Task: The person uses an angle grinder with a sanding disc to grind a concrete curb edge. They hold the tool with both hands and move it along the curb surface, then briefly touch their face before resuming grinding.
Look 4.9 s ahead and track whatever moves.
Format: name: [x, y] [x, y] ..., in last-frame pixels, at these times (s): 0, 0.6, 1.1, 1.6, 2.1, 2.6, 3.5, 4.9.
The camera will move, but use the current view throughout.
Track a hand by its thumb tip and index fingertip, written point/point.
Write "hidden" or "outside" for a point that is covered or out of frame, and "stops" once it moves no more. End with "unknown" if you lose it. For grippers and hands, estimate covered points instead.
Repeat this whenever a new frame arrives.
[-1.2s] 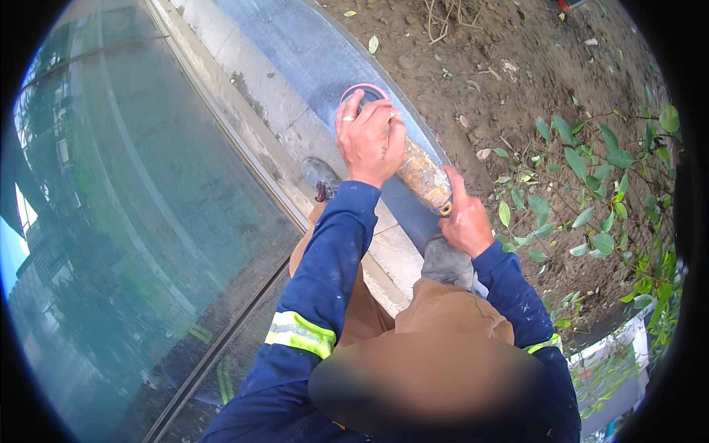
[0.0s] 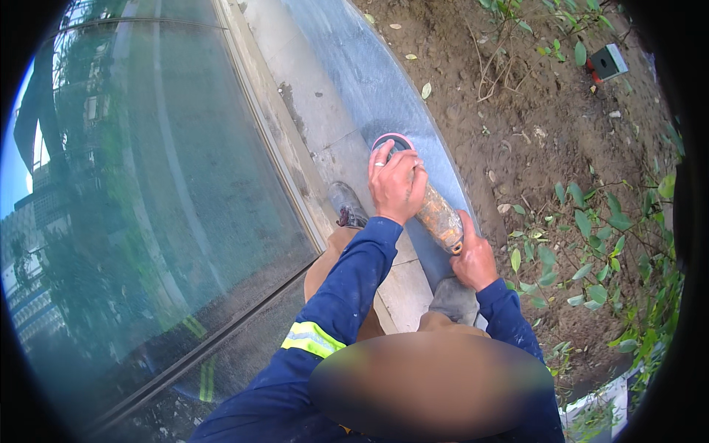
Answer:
worn orange angle grinder: [423, 203] [410, 199] [409, 196] [407, 189] [446, 183] [449, 194] [441, 180] [427, 187]
left hand: [418, 167]/[417, 162] [398, 166]/[399, 162] [396, 160]/[397, 156] [395, 152]/[397, 150] [444, 143]/[444, 140] [447, 156]/[447, 152] [437, 140]/[436, 136] [426, 148]/[426, 149]
right hand: [459, 253]/[460, 210] [449, 248]/[446, 207] [449, 243]/[445, 201] [448, 237]/[445, 196] [473, 238]/[479, 196] [473, 251]/[480, 207] [466, 236]/[472, 193] [459, 244]/[464, 200]

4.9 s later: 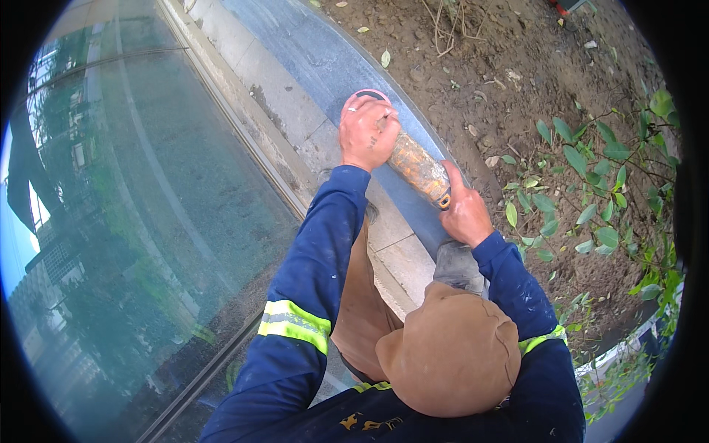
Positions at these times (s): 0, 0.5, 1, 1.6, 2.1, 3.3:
worn orange angle grinder: [402, 154] [405, 134] [397, 149] [389, 132] [365, 142] [432, 138]
left hand: [391, 115]/[391, 116] [392, 94]/[393, 95] [384, 110]/[385, 111] [375, 97]/[375, 95] [346, 110]/[347, 110] [421, 100]/[416, 102]
right hand: [450, 207]/[445, 161] [451, 189]/[446, 144] [446, 202]/[440, 156] [440, 185]/[432, 140] [420, 187]/[408, 146] [476, 194]/[471, 143]

